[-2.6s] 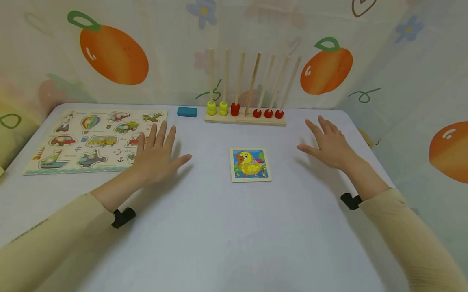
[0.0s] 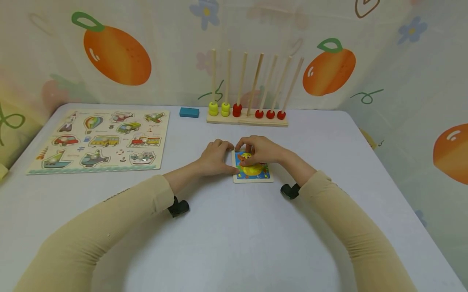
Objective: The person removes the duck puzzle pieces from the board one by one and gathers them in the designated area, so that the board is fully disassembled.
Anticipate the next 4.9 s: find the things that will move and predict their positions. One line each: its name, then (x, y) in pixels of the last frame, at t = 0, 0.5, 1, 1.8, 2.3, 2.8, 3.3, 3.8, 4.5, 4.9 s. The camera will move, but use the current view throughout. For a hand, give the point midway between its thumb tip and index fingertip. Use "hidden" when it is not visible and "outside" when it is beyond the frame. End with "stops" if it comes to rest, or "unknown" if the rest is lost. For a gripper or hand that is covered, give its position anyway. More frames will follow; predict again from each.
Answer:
blue puzzle piece with orange duck beak: (240, 157) (240, 157) (240, 156) (240, 155) (240, 156) (241, 155) (242, 154) (245, 148) (274, 135) (286, 135)
right hand: (234, 157) (234, 157) (235, 156) (235, 156) (237, 156) (237, 151) (238, 151) (242, 144) (271, 131) (282, 131)

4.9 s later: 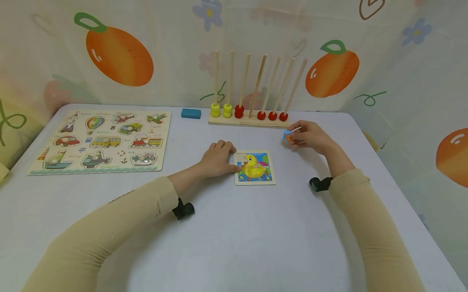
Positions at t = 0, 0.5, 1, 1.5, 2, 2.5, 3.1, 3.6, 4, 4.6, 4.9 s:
blue puzzle piece with orange duck beak: (288, 137) (293, 140) (294, 140) stops
right hand: (284, 133) (289, 135) (290, 138) (290, 139) (292, 140) (289, 136) (270, 135) (252, 143) (245, 150) (243, 158) (244, 159)

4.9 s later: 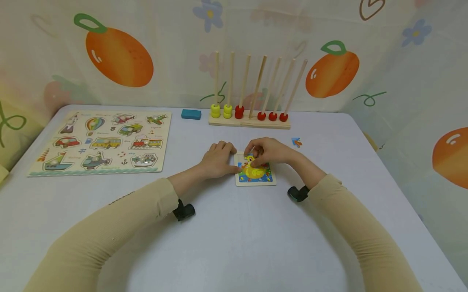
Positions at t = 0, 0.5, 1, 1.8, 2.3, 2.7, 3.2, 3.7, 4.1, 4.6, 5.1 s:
left hand: (234, 161) (234, 161) (234, 161) (234, 161) (243, 159) stops

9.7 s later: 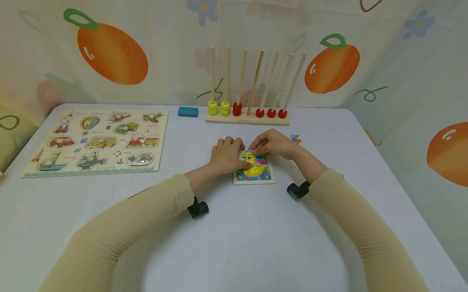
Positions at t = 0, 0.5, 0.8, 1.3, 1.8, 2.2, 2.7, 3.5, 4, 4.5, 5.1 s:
puzzle piece with yellow duck head: (249, 156) (249, 156) (249, 155) (249, 155) (249, 155) (249, 155) (250, 153) (271, 135) (305, 126) (311, 134) (309, 136)
right hand: (247, 151) (248, 154) (248, 153) (248, 152) (248, 152) (247, 155) (247, 153) (267, 134) (300, 125) (305, 130) (308, 134)

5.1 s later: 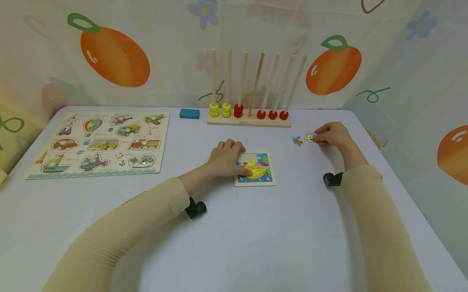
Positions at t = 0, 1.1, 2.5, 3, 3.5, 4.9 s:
right hand: (309, 136) (309, 134) (258, 151) (255, 159) (255, 160) (255, 157)

